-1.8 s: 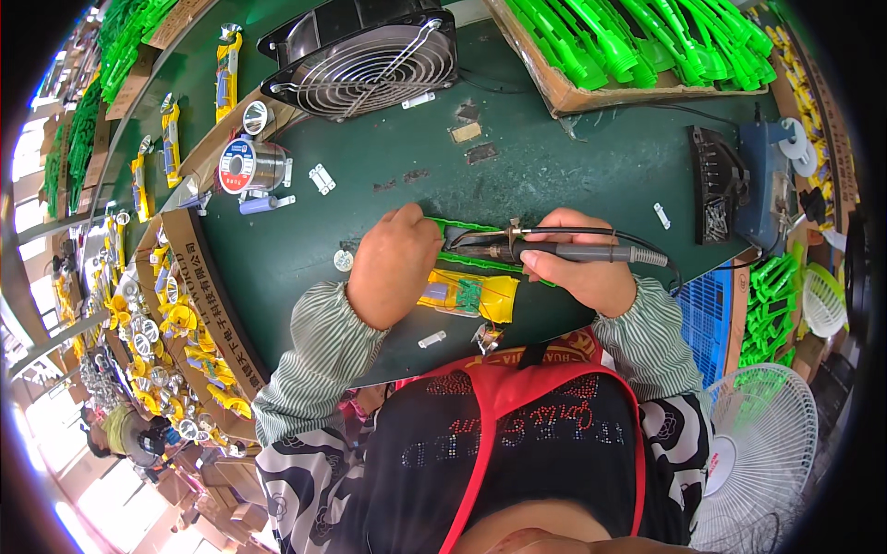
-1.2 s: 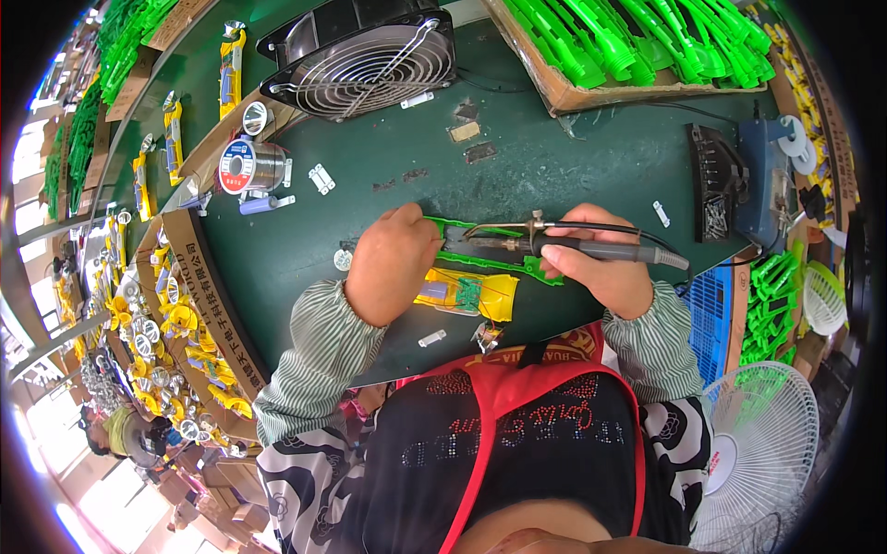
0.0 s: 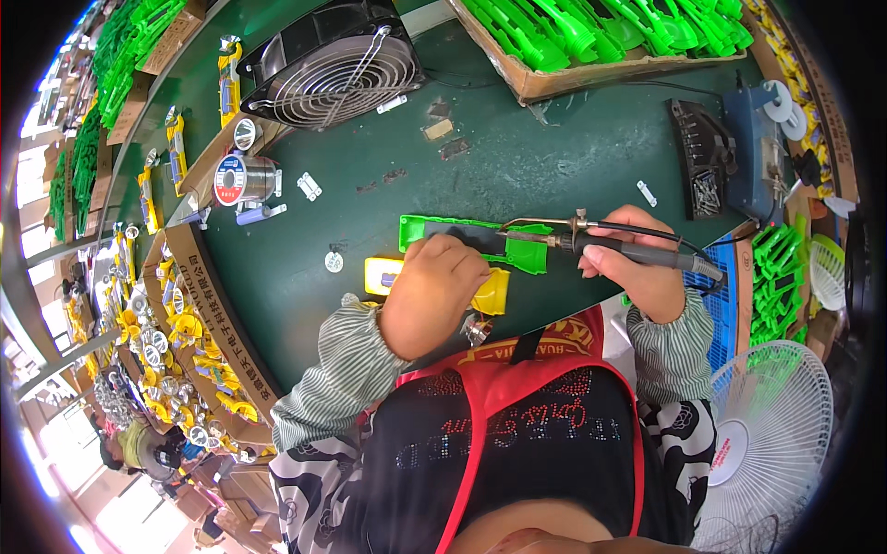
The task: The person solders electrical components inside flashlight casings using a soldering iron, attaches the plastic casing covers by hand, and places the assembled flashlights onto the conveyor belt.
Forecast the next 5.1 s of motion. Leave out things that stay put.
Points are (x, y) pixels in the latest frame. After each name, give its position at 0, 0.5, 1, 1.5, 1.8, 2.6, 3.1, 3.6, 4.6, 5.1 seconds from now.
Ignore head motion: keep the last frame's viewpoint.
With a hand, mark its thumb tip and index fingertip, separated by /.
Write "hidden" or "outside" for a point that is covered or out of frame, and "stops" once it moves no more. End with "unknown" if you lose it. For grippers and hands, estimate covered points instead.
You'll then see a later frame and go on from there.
soldering iron with grey handle: (604, 247) (602, 240) (589, 236) (591, 236) (617, 236) (624, 273) (618, 286) (618, 272) (645, 260) (699, 195)
green flashlight cover: (473, 242) (477, 243) (479, 241) (483, 242) (481, 240) (486, 234) (478, 240) (473, 236) (447, 253) outside
yellow flashlight casing with electronics: (437, 284) (437, 284) (437, 284) (437, 284) (437, 284) (437, 284) (437, 284) (437, 284) (435, 283) outside
left hand: (476, 285)/(482, 275) (477, 257)/(478, 254) (476, 258)/(479, 253) (471, 260)/(479, 255) (470, 258)/(478, 254) (481, 248)/(475, 245) (445, 264)/(447, 252) (421, 301)/(437, 238) (398, 290)/(405, 249) (199, 28)/outside
right hand: (588, 252)/(591, 236) (588, 249)/(590, 234) (572, 249)/(577, 237) (574, 252)/(575, 234) (601, 247)/(602, 233) (606, 282)/(613, 262) (599, 294)/(606, 273) (600, 278)/(607, 259) (632, 264)/(639, 247) (684, 195)/(700, 174)

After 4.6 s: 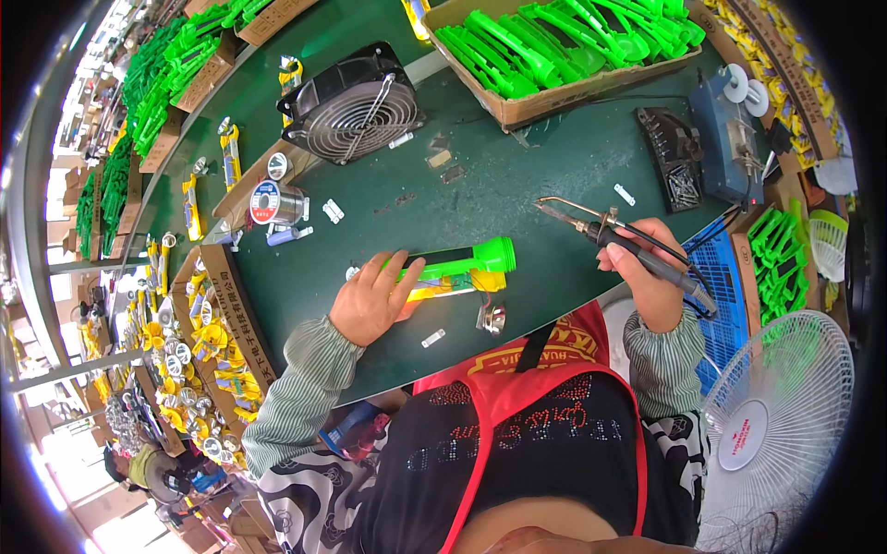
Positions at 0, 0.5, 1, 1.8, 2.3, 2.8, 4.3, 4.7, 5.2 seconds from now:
soldering iron with grey handle: (624, 245) (660, 176) (574, 45) (574, 53) (544, 179) (498, 264) (525, 259) (525, 257) (535, 253)
green flashlight cover: (450, 260) (234, 4) outside (329, 6) (329, 6) (329, 6) hidden hidden hidden
yellow flashlight casing with electronics: (441, 285) (234, 21) (352, 1) (351, 7) (351, 7) (351, 7) hidden hidden hidden
green flashlight cover: hidden hidden (519, 18) (515, 20) (491, 152) (464, 251) (462, 259) stops
yellow flashlight casing with electronics: (290, 86) (290, 86) (290, 86) (270, 56) (428, 249) (432, 295) (439, 289) stops
left hand: (410, 302)/(415, 260) (244, 69)/(213, 39) (348, 35)/(324, 18) (284, 76)/(258, 39) (400, 279)/(432, 214) (462, 318)/(473, 289) (432, 262)/(431, 259) (432, 264)/(432, 263) unknown
right hand: (612, 250)/(616, 235) (645, 179)/(658, 158) (556, 69)/(550, 33) (576, 96)/(549, 44) (549, 219)/(515, 193) (513, 285)/(481, 278) (508, 269)/(511, 257) (506, 268)/(510, 256) (518, 264)/(523, 253)

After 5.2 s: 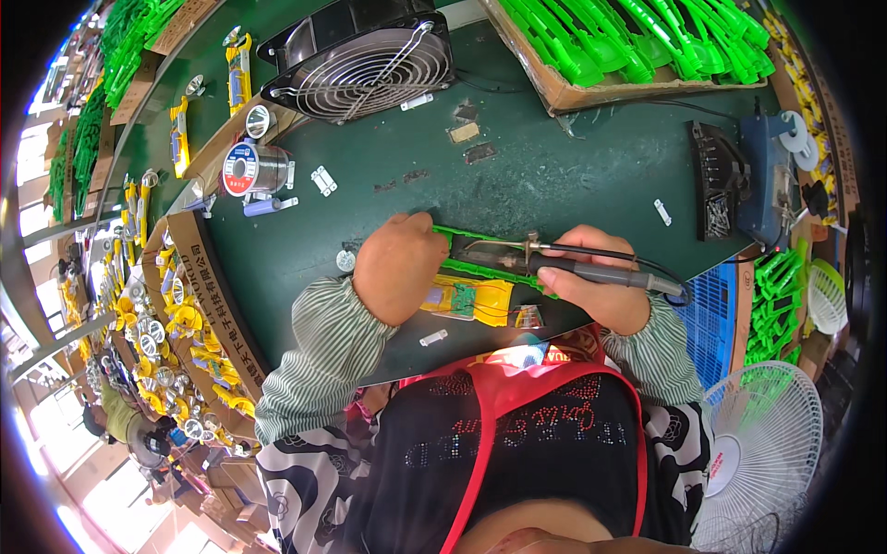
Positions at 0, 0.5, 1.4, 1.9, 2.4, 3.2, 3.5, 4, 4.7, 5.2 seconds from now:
soldering iron with grey handle: (565, 267) (594, 275) (621, 281) (628, 282) (639, 284) (623, 266) (626, 266) (647, 277) (646, 308) (655, 304)
green flashlight cover: (480, 256) (484, 257) (499, 258) (497, 260) (507, 258) (508, 255) (507, 257) (512, 258) (513, 254) (518, 259)
right hand: (545, 277)/(550, 263) (574, 285)/(578, 267) (603, 287)/(608, 271) (612, 288)/(616, 273) (624, 286)/(626, 273) (608, 272)/(609, 263) (611, 272)/(611, 263) (632, 280)/(635, 268) (633, 313)/(640, 297) (644, 307)/(649, 292)

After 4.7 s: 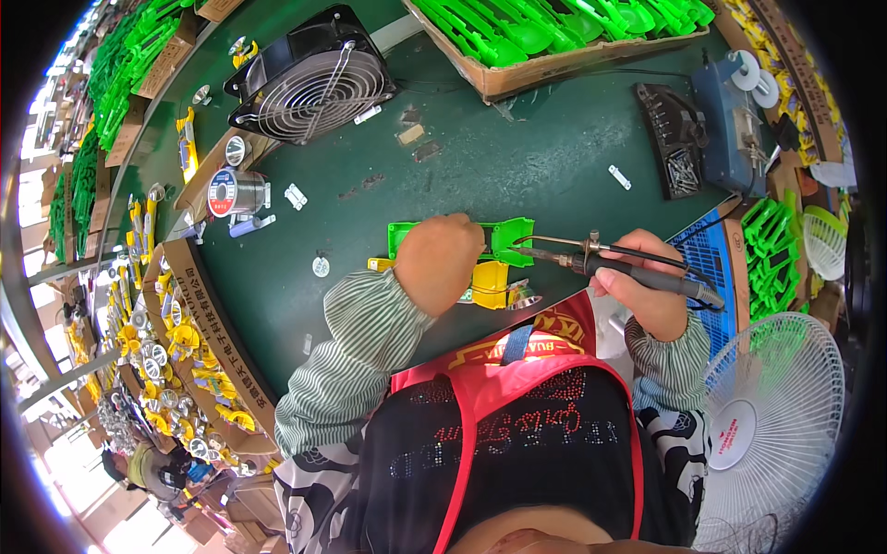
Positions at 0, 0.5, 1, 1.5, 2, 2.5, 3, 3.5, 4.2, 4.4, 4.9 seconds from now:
soldering iron with grey handle: (613, 270) (622, 265) (636, 249) (639, 232) (664, 136) (560, 8) (532, 4) (528, 20) (461, 224) (466, 228) (472, 243)
green flashlight cover: (474, 240) (476, 242) (455, 260) (420, 262) outside outside outside stops
yellow flashlight casing with electronics: (468, 284) (468, 284) (446, 289) (431, 282) outside outside outside stops
green flashlight cover: hidden hidden hidden hidden hidden outside outside outside (453, 203) (438, 225) (463, 218)
yellow flashlight casing with electronics: (244, 58) (244, 58) (244, 58) (244, 58) (244, 58) (261, 60) (271, 62) (248, 70) (396, 272) (393, 273) (404, 271)
left hand: (476, 249)/(469, 250) (473, 248)/(470, 238) (403, 282)/(406, 258) (371, 298)/(394, 256) (235, 11)/outside (327, 16)/outside (279, 60)/(256, 31) (239, 134)/(235, 37) (441, 294)/(453, 259) (444, 281)/(444, 261) (424, 273)/(431, 262)
right hand: (600, 277)/(605, 261) (610, 269)/(613, 254) (626, 251)/(627, 236) (634, 233)/(636, 220) (654, 139)/(661, 124) (537, 30)/outside (533, 20)/outside (536, 58)/(498, 7) (472, 243)/(441, 239) (480, 250)/(444, 243) (490, 276)/(448, 258)

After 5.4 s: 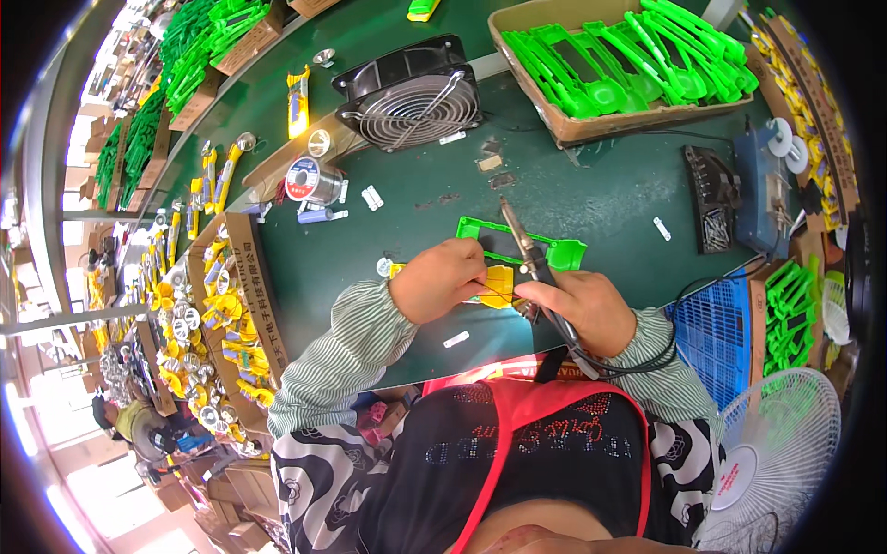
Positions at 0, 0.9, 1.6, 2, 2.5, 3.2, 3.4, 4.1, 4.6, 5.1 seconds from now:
soldering iron with grey handle: (542, 274) (674, 246) (732, 271) (595, 261) (567, 257) (555, 256) (555, 257) (583, 253) (596, 255) (610, 255)
green flashlight cover: (518, 245) (520, 251) (520, 250) (509, 253) (495, 255) (495, 256) (495, 256) (501, 257) (507, 254) (513, 254)
left hand: (478, 294)/(479, 281) (482, 260)/(485, 238) (486, 242)/(481, 239) (461, 253)/(463, 247) (461, 261)/(457, 258) (463, 258)/(460, 256) (465, 258)/(460, 259) (464, 258)/(461, 257) (459, 260)/(455, 250) (482, 295)/(486, 284)
right hand: (546, 312)/(522, 285) (664, 260)/(671, 237) (728, 281)/(731, 268) (583, 267)/(587, 251) (549, 265)/(552, 253) (539, 266)/(544, 256) (539, 265)/(544, 256) (567, 256)/(570, 247) (580, 259)/(583, 249) (594, 257)/(597, 247)

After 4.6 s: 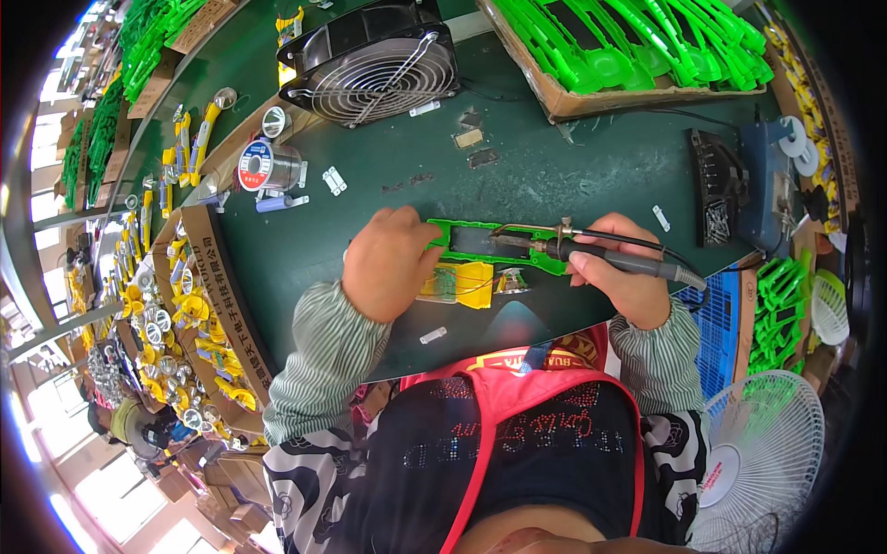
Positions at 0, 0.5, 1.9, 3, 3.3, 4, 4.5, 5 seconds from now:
soldering iron with grey handle: (593, 255) (608, 255) (608, 254) (655, 68) (603, 49) (662, 221) (651, 253) (662, 235)
green flashlight cover: (491, 244) (497, 245) (500, 250) (501, 247) (501, 250) (488, 246) (475, 242) (422, 206)
yellow flashlight casing with electronics: (435, 281) (435, 281) (435, 281) (435, 281) (435, 281) (435, 281) (469, 279) (447, 237)
green flashlight cover: hidden hidden hidden (593, 23) (579, 29) (594, 194) (594, 226) (605, 211)
left hand: (436, 252)/(432, 240) (462, 290)/(466, 279) (502, 263)/(500, 258) (500, 261)/(493, 259) (506, 262)/(503, 257) (437, 243)/(437, 225) (411, 265)/(429, 241) (376, 274)/(383, 221)
right hand: (574, 259)/(578, 246) (591, 257)/(594, 244) (595, 266)/(598, 252) (618, 62)/(622, 21) (602, 49)/(581, 11) (649, 231)/(646, 197) (633, 264)/(632, 233) (643, 249)/(644, 220)

